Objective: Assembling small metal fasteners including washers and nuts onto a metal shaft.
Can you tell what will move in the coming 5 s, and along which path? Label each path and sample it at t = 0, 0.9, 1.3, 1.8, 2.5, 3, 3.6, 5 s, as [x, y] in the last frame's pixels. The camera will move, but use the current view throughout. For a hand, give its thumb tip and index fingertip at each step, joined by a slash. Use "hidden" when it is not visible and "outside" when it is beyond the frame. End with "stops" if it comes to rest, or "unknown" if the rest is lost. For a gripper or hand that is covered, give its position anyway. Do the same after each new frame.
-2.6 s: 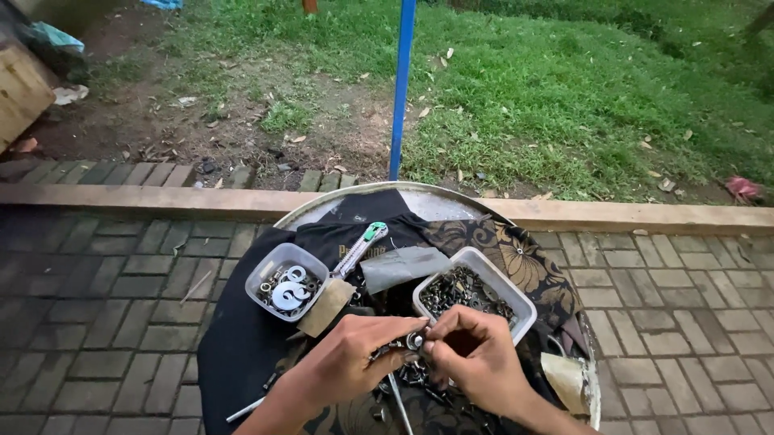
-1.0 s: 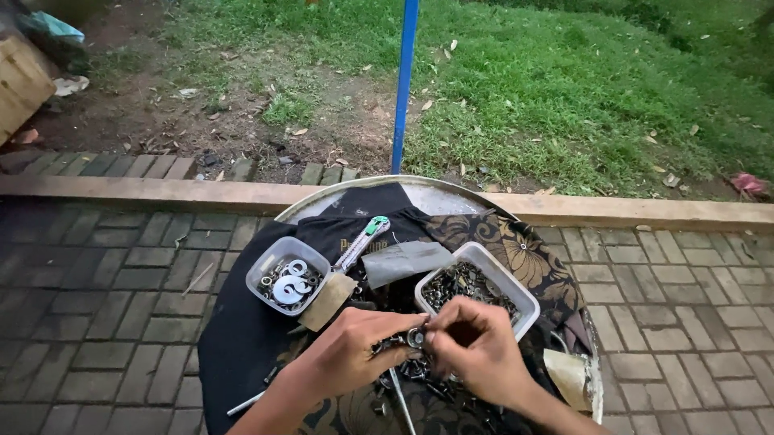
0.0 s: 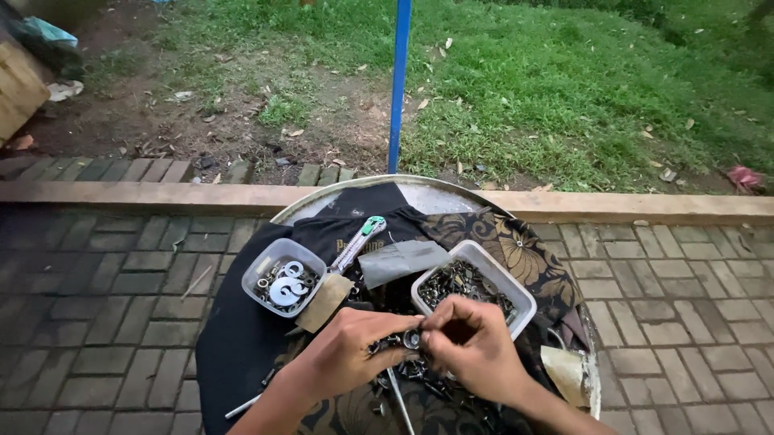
right hand: [420, 334]/[428, 335] [424, 339]/[421, 344] [424, 337]/[424, 343] [422, 336]/[423, 342] [419, 331]/[429, 332] [421, 329]/[431, 333] [420, 345]/[424, 352] [425, 338]/[425, 343]

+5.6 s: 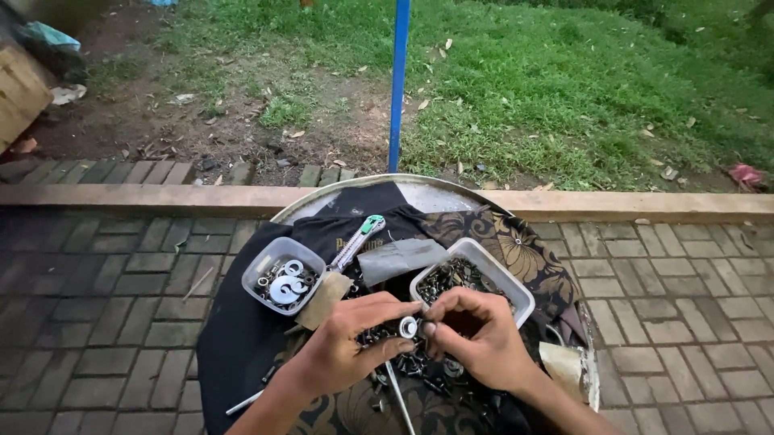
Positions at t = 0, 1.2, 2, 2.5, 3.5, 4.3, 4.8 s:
metal shaft assembly with washers and nuts: [399, 329] [405, 345] [406, 337] [405, 329] [411, 332] stops
left hand: [413, 346]/[422, 305] [420, 366]/[406, 337] [419, 345]/[398, 334] [411, 334]/[382, 338] [415, 341]/[396, 337] [417, 339]/[399, 331] [414, 339]/[395, 336]
right hand: [423, 327]/[428, 324] [418, 337]/[429, 341] [422, 331]/[434, 336] [415, 336]/[423, 340] [421, 328]/[432, 335] [422, 332]/[430, 340] [427, 325]/[432, 333]

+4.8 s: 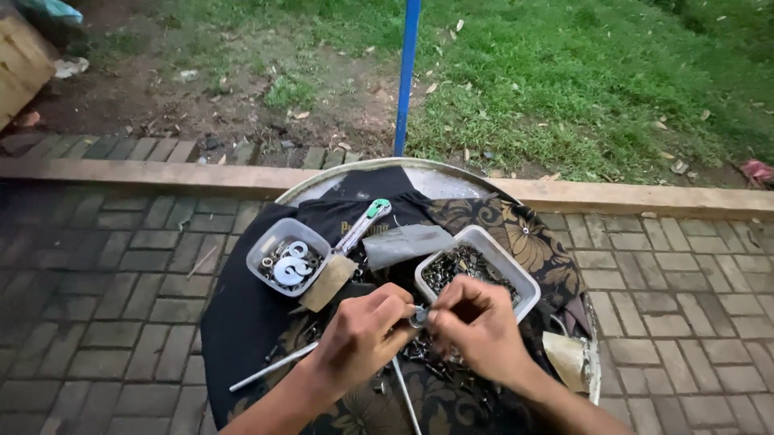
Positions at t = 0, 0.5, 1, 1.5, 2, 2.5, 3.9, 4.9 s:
left hand: [416, 326]/[398, 323] [416, 327]/[399, 321] [415, 330]/[402, 316] [414, 327]/[402, 316] [425, 335]/[415, 321] [426, 332]/[433, 310] [416, 318]/[431, 299] [420, 314]/[429, 297]
right hand: [430, 312]/[436, 320] [428, 309]/[443, 316] [421, 322]/[438, 328] [419, 324]/[434, 331] [430, 319]/[445, 324] [454, 307]/[468, 313] [438, 323]/[450, 326] [460, 287]/[462, 280]

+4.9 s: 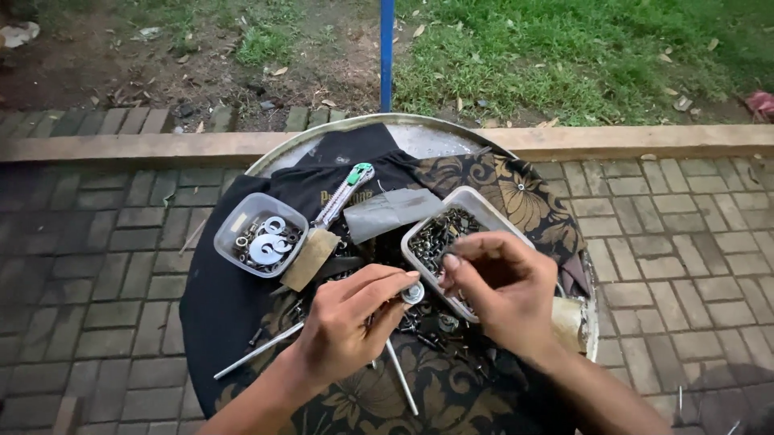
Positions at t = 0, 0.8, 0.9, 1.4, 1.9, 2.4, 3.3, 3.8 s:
metal shaft assembly with washers and nuts: [410, 292] [411, 289] [415, 290] [413, 284] [398, 300] [411, 308] [402, 295] [412, 295]
left hand: [404, 295]/[413, 275] [409, 298]/[411, 269] [407, 297]/[411, 270] [404, 291]/[410, 267] [395, 307]/[412, 277] [399, 306]/[417, 296] [402, 298]/[410, 283] [405, 299]/[417, 278]
right hand: [448, 262]/[450, 253] [422, 315]/[422, 304] [420, 319]/[420, 309] [409, 325]/[416, 309] [444, 305]/[438, 303] [428, 305]/[427, 300] [426, 298]/[430, 294] [423, 296]/[429, 296]

